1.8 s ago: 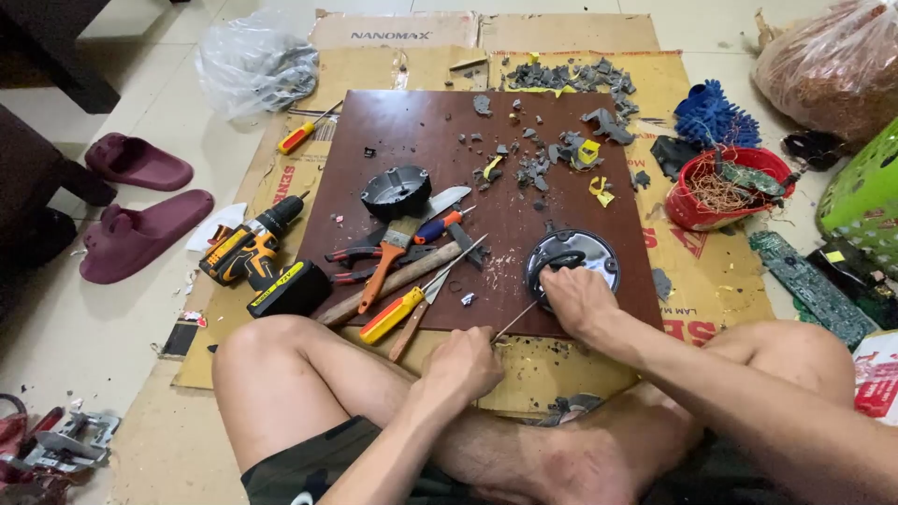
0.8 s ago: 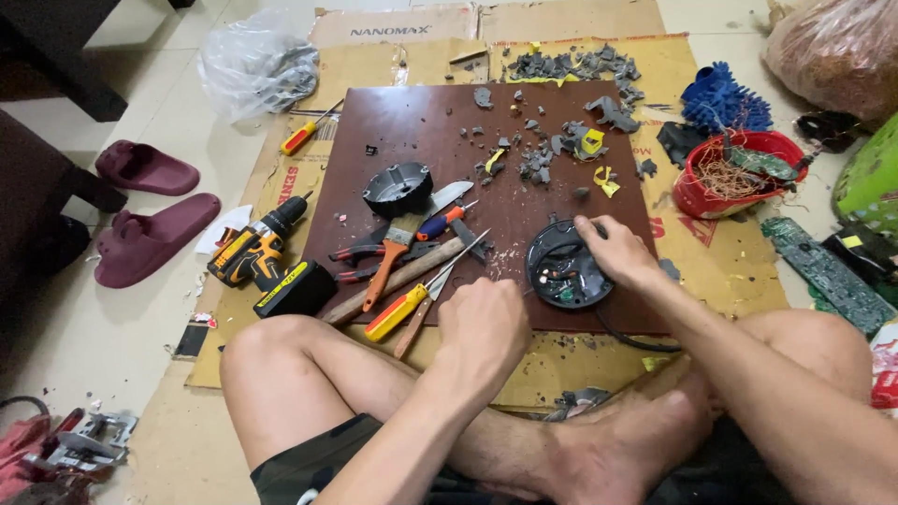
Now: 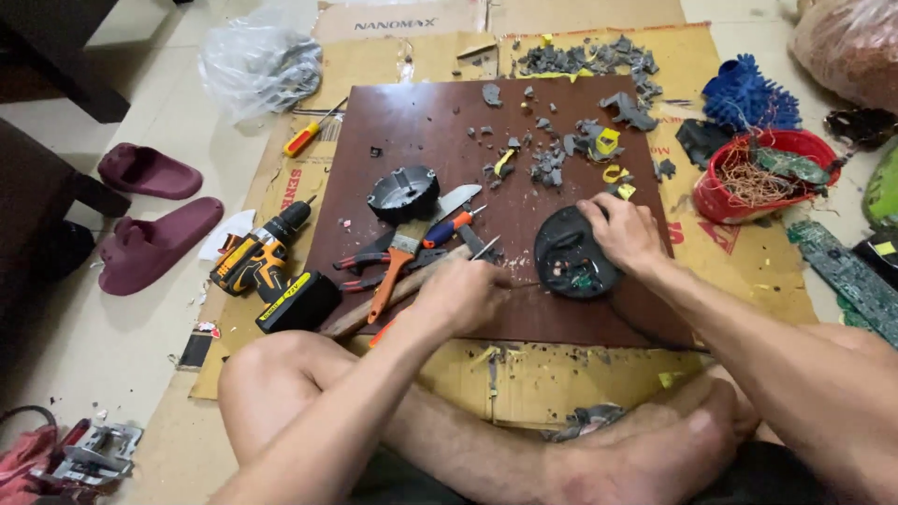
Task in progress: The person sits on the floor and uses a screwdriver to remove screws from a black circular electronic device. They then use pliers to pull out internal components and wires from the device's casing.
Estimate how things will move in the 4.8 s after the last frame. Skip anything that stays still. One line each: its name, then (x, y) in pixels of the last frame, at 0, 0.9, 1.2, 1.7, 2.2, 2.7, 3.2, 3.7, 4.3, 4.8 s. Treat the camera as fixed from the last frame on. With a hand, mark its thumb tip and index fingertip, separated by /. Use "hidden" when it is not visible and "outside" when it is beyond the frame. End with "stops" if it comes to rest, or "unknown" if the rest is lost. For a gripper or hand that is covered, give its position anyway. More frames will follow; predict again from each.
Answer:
black circular electronic device with cable: (578, 254) (577, 274) (573, 278) (566, 277) (572, 278) stops
long dark-handled screwdriver: (507, 288) (534, 307) hidden hidden hidden hidden (494, 309) (495, 331) (496, 338) (497, 338)
left hand: (502, 293)/(516, 288) (511, 325)/(507, 335) (524, 319)/(525, 327) (521, 320)/(525, 330) (519, 282)/(520, 289) (548, 317)/(548, 323) (488, 312)/(492, 314) (490, 333)/(495, 325) stops
right hand: (583, 201)/(584, 206) (585, 230)/(589, 238) (582, 232)/(587, 243) (573, 234)/(581, 242) (575, 234)/(582, 239) (574, 234)/(578, 244) (573, 232)/(581, 244) (585, 233)/(592, 229) (562, 310)/(573, 310) (613, 296)/(617, 295)

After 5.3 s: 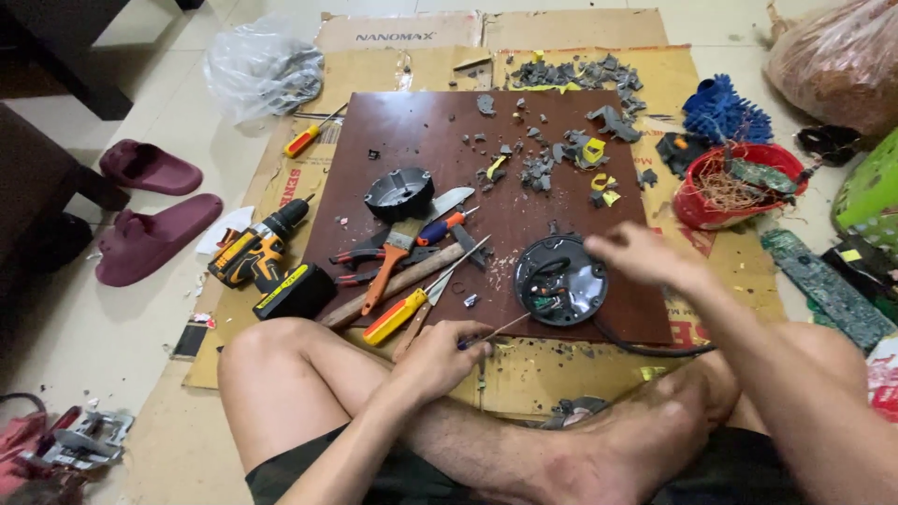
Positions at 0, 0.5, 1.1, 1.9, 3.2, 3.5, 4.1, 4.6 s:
long dark-handled screwdriver: (488, 337) (495, 309) (485, 309) (473, 309) hidden hidden (484, 290) (490, 307)
left hand: (489, 346)/(495, 329) (477, 333)/(485, 331) (477, 299)/(476, 306) (469, 318)/(477, 308) (508, 262)/(504, 261) (465, 266)/(467, 268) (491, 306)/(482, 316) (491, 327)/(479, 312)
right hand: (577, 239)/(609, 241) (569, 244)/(579, 238) (563, 243)/(573, 237) (563, 242)/(572, 237) (553, 237)/(560, 227) (560, 238)/(565, 229) (556, 232)/(571, 233) (562, 244)/(582, 246)

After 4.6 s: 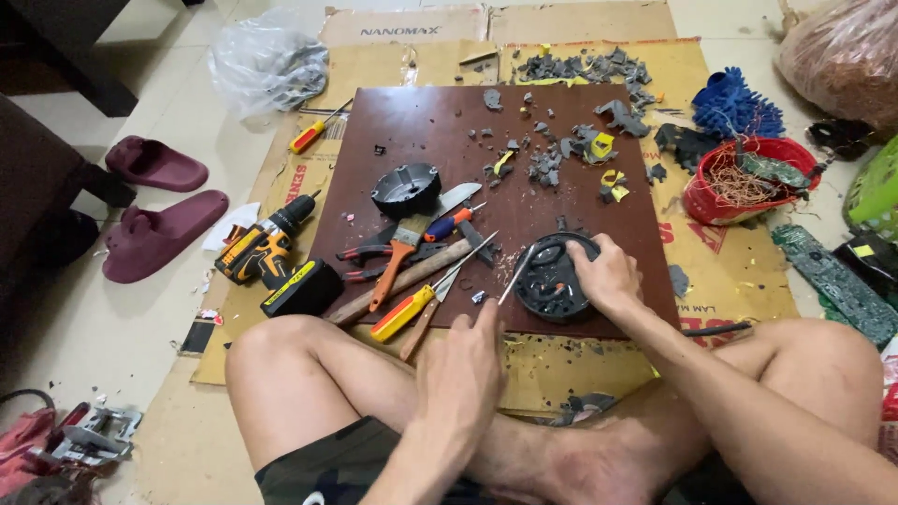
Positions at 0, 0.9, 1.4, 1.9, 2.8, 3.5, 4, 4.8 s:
long dark-handled screwdriver: (500, 303) (495, 328) (492, 320) (507, 326) (522, 338) (533, 315) (541, 306) (552, 295)
left hand: (501, 323)/(488, 308) (488, 335)/(498, 324) (487, 333)/(500, 323) (498, 327)/(512, 317) (522, 346)/(531, 361) (513, 343)/(536, 322) (529, 308)/(527, 312) (548, 323)/(549, 306)
right hand: (571, 239)/(591, 242) (549, 241)/(547, 241) (551, 247)/(546, 249) (543, 237)/(557, 245) (582, 238)/(604, 239) (563, 229)/(570, 241) (572, 239)/(573, 246) (597, 245)/(606, 251)

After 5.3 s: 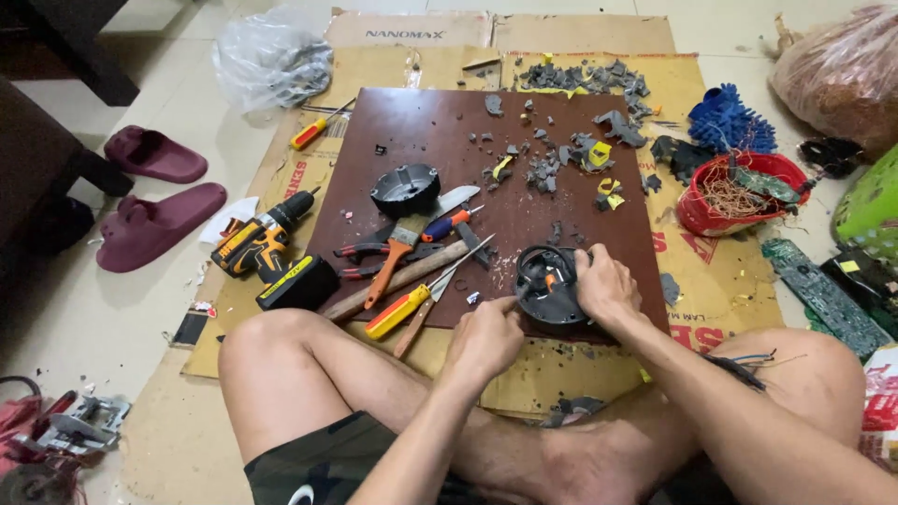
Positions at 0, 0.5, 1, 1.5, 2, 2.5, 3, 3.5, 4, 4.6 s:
long dark-handled screwdriver: (516, 306) (504, 336) (525, 327) (528, 327) (532, 326) (531, 331) (523, 335) (526, 313) (550, 309) (528, 322)
left hand: (514, 318)/(526, 308) (492, 341)/(501, 336) (510, 349)/(523, 344) (533, 337)/(544, 350) (525, 335)/(534, 322) (523, 353)/(537, 338) (519, 342)/(526, 330) (523, 331)/(536, 329) (549, 321)/(544, 327) (522, 329)/(529, 319)
right hand: (578, 252)/(584, 260) (578, 270)/(583, 269) (575, 257)/(582, 262) (577, 250)/(588, 266) (586, 260)/(593, 267) (586, 262)/(593, 271) (580, 259)/(587, 266) (581, 260)/(587, 269) (586, 257)/(594, 264) (595, 265)/(600, 271)

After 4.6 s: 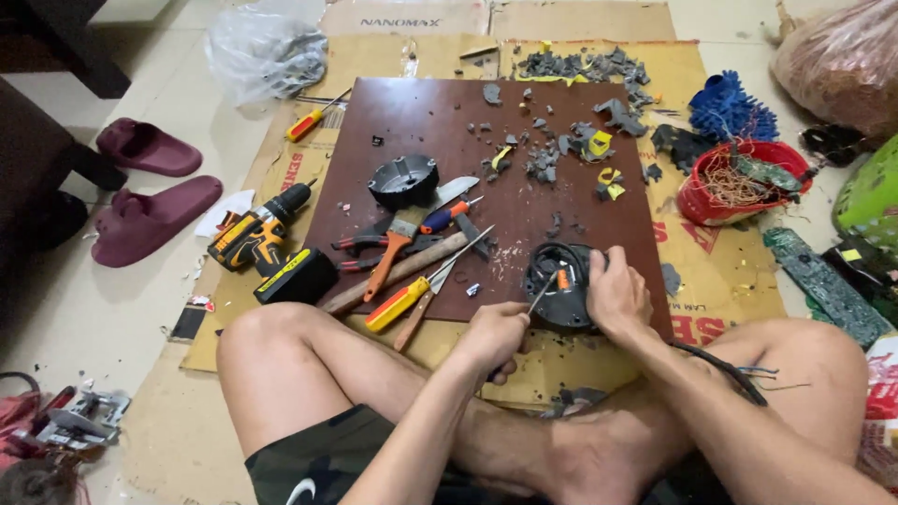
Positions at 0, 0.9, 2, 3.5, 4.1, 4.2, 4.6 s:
black circular electronic device with cable: (565, 286) (562, 295) (560, 290) (576, 274) (572, 280) (572, 281) (576, 239)
long dark-handled screwdriver: (529, 313) (523, 325) hidden (567, 294) (546, 307) (527, 321) (482, 318)
left hand: (523, 319)/(529, 309) (505, 340)/(518, 337) (553, 336)/(553, 342) (560, 319)/(558, 308) (543, 329)/(552, 308) (523, 329)/(530, 313) (487, 318)/(491, 316)
right hand: (596, 255)/(601, 261) (584, 260)/(590, 262) (589, 255)/(596, 258) (611, 233)/(620, 253) (591, 243)/(599, 239) (566, 248)/(595, 257) (577, 216)/(615, 221)

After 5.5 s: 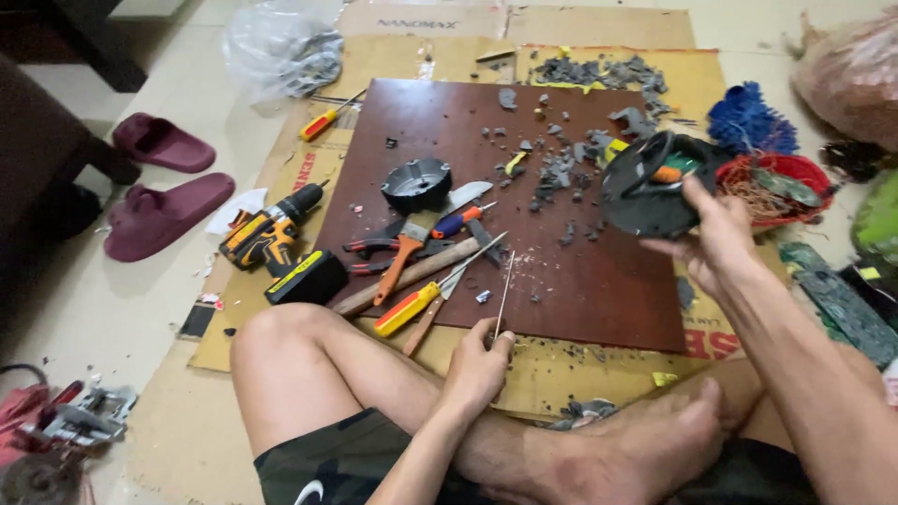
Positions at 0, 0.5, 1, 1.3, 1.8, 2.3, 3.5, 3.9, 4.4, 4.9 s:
black circular electronic device with cable: (657, 187) (589, 297) (589, 306) (587, 306) (586, 319) (587, 323) (584, 315) (585, 320) stops
long dark-handled screwdriver: (497, 334) (505, 342) (508, 341) (508, 341) (505, 340) (506, 342) (527, 343) (534, 339) stops
left hand: (506, 332)/(500, 318) (516, 342)/(508, 331) (518, 342)/(511, 335) (520, 344)/(512, 339) (518, 342)/(511, 337) (519, 344)/(509, 337) (553, 334)/(533, 341) (568, 340)/(556, 349) (560, 335)/(547, 342) (566, 344)/(558, 354)
right hand: (689, 181)/(702, 197) (606, 282)/(638, 268) (575, 303)/(581, 255) (586, 292)/(594, 253) (572, 305)/(567, 281) (582, 314)/(565, 279) (577, 300)/(576, 268) (562, 305)/(572, 277) (566, 295)/(572, 273) (564, 294)/(564, 278)

